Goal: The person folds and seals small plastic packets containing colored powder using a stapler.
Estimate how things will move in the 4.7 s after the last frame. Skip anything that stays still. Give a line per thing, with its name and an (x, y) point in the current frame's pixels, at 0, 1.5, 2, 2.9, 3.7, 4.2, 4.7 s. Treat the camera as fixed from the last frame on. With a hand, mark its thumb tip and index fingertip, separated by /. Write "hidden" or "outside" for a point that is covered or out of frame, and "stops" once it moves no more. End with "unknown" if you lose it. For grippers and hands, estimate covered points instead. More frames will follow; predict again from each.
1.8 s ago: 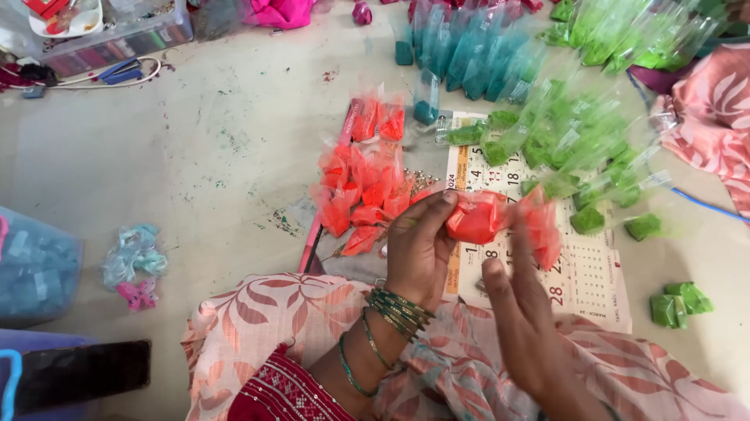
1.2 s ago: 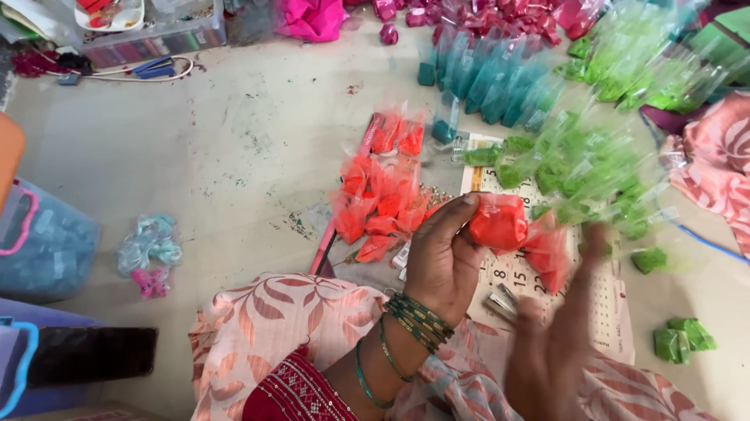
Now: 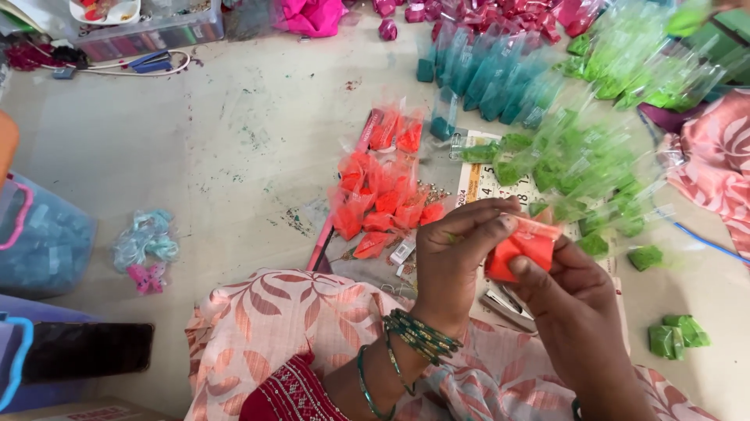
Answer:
red powder packet: (521, 250) (550, 264) (525, 244) (539, 266) (519, 253) (511, 249) (527, 270)
left hand: (502, 220)/(515, 212) (504, 232)/(523, 221) (479, 214)/(492, 213) (523, 246)/(528, 233) (502, 232)/(506, 221) (493, 228)/(496, 219) (518, 244)/(525, 238)
right hand: (524, 266)/(517, 234) (574, 352)/(658, 271) (520, 343)/(573, 275) (639, 311)/(667, 311) (539, 293)/(550, 268) (540, 274)/(568, 223) (567, 267)/(565, 249)

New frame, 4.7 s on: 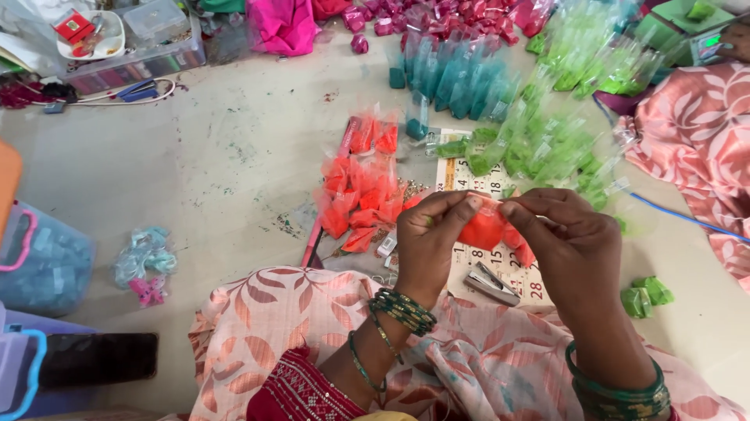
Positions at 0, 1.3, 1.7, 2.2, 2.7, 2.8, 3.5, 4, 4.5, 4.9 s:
red powder packet: (484, 223) (500, 206) (494, 207) (507, 239) (489, 248) (490, 249) (476, 249) (440, 245) stops
left hand: (474, 203)/(481, 198) (486, 201)/(478, 191) (477, 198)/(472, 192) (481, 215)/(493, 212) (465, 222)/(479, 229) (463, 222)/(479, 226) (469, 230)/(475, 223) (382, 196)/(388, 191) (401, 201)/(404, 197) (405, 210)/(407, 208)
right hand: (514, 216)/(513, 202) (521, 236)/(539, 253) (511, 236)/(520, 200) (533, 216)/(531, 197) (526, 236)/(522, 215) (526, 238)/(522, 219) (502, 240)/(498, 226) (447, 237)/(454, 236) (447, 236)/(448, 232) (447, 240)/(449, 241)

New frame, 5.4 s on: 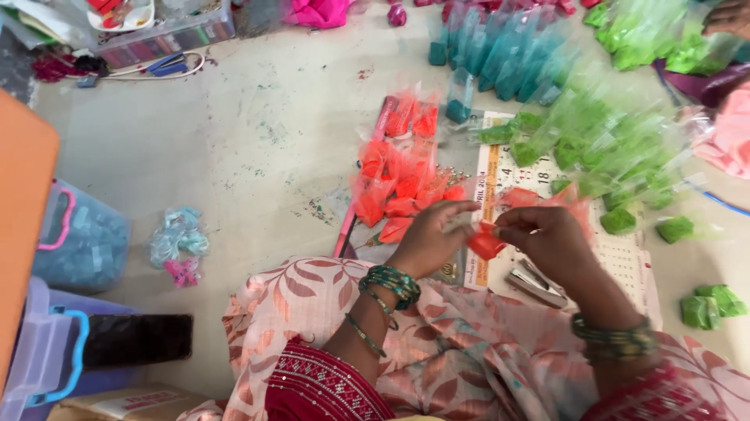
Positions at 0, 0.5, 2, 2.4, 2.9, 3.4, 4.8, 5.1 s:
red powder packet: (485, 241) (526, 262) (561, 235) (551, 234) (537, 258) (526, 265) (507, 241) (498, 242)
left hand: (476, 227)/(476, 206) (511, 234)/(520, 238) (541, 253)/(536, 232) (541, 260)/(516, 202) (517, 235)/(527, 237) (488, 220)/(505, 235) (537, 239)/(528, 214) (521, 236)/(518, 224)
right hand: (507, 232)/(508, 222) (555, 243)/(551, 234) (597, 224)/(591, 206) (596, 232)/(587, 217) (568, 242)/(564, 226) (568, 281)/(535, 247) (557, 263)/(545, 243) (548, 262)/(536, 243)

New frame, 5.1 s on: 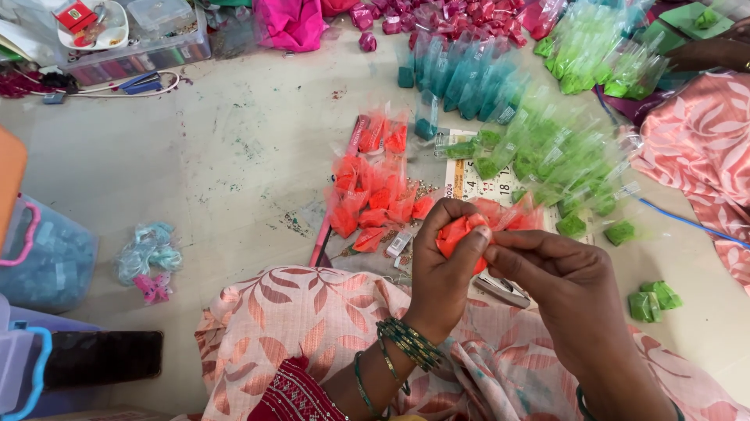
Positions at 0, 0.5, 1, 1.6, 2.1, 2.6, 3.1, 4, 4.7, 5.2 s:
red powder packet: (461, 239) (453, 235) (441, 224) (419, 217) (444, 235) (452, 244) (458, 246) (419, 225) (623, 308) (623, 308)
metal stapler: (503, 289) (503, 289) (503, 289) (487, 272) (475, 271) (483, 280) (496, 277) (471, 260) (466, 279) (466, 279)
left hand: (480, 231)/(477, 221) (468, 225)/(468, 213) (450, 214)/(452, 207) (425, 207)/(433, 201) (457, 234)/(461, 227) (467, 253)/(475, 245) (467, 279)/(479, 247) (403, 209)/(424, 215) (430, 232)/(442, 238) (399, 223)/(405, 223)
right hand: (505, 255)/(494, 239) (492, 254)/(483, 241) (498, 236)/(488, 223) (480, 283)/(494, 268) (456, 291)/(461, 277) (465, 301)/(462, 278) (480, 294)/(479, 267) (466, 280)/(468, 255) (578, 242)/(578, 246) (528, 283)/(532, 277)

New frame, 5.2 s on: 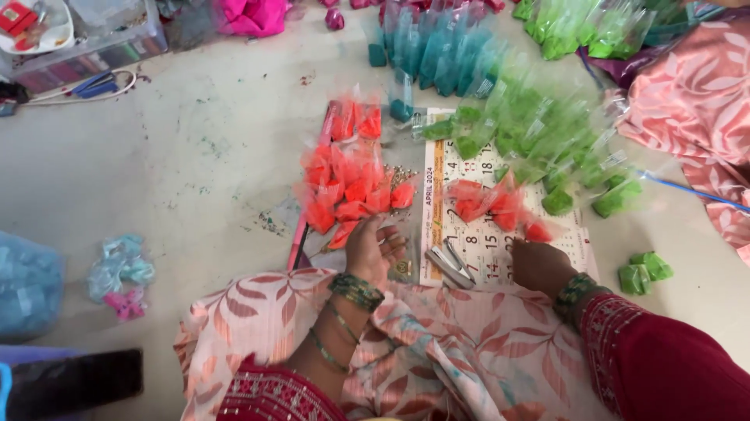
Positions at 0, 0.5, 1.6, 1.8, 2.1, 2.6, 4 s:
green powder packet: (557, 201) (557, 201) (436, 232) (428, 231) (440, 223) (469, 210) (485, 227)
left hand: (376, 218)/(383, 217) (386, 215)/(395, 211) (414, 231)/(434, 204) (400, 232)/(424, 202) (417, 225)/(426, 197) (455, 230)/(437, 211) (465, 256)/(445, 238)
right hand: (517, 267)/(521, 260) (578, 244)/(584, 228) (504, 233)/(495, 222) (505, 250)/(528, 190) (455, 267)/(479, 227) (483, 242)/(495, 213) (494, 260)/(505, 221)

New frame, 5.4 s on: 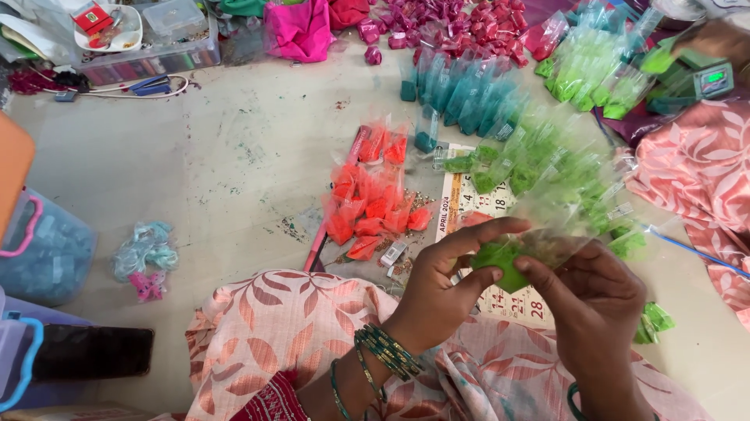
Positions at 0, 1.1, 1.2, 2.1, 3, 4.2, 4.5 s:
green powder packet: (505, 260) (528, 263) (524, 267) (522, 263) (533, 273) (510, 246) (506, 245)
left hand: (501, 278)/(521, 229) (502, 288)/(498, 276) (496, 290)/(490, 278) (491, 288)/(488, 274) (512, 279)/(503, 271) (491, 252)/(474, 244) (487, 254)/(473, 246)
right hand: (531, 268)/(542, 247) (565, 264)/(572, 249) (563, 272)/(567, 249) (572, 217)/(576, 213) (564, 214)/(570, 203) (520, 288)/(555, 255) (521, 280)/(546, 261)

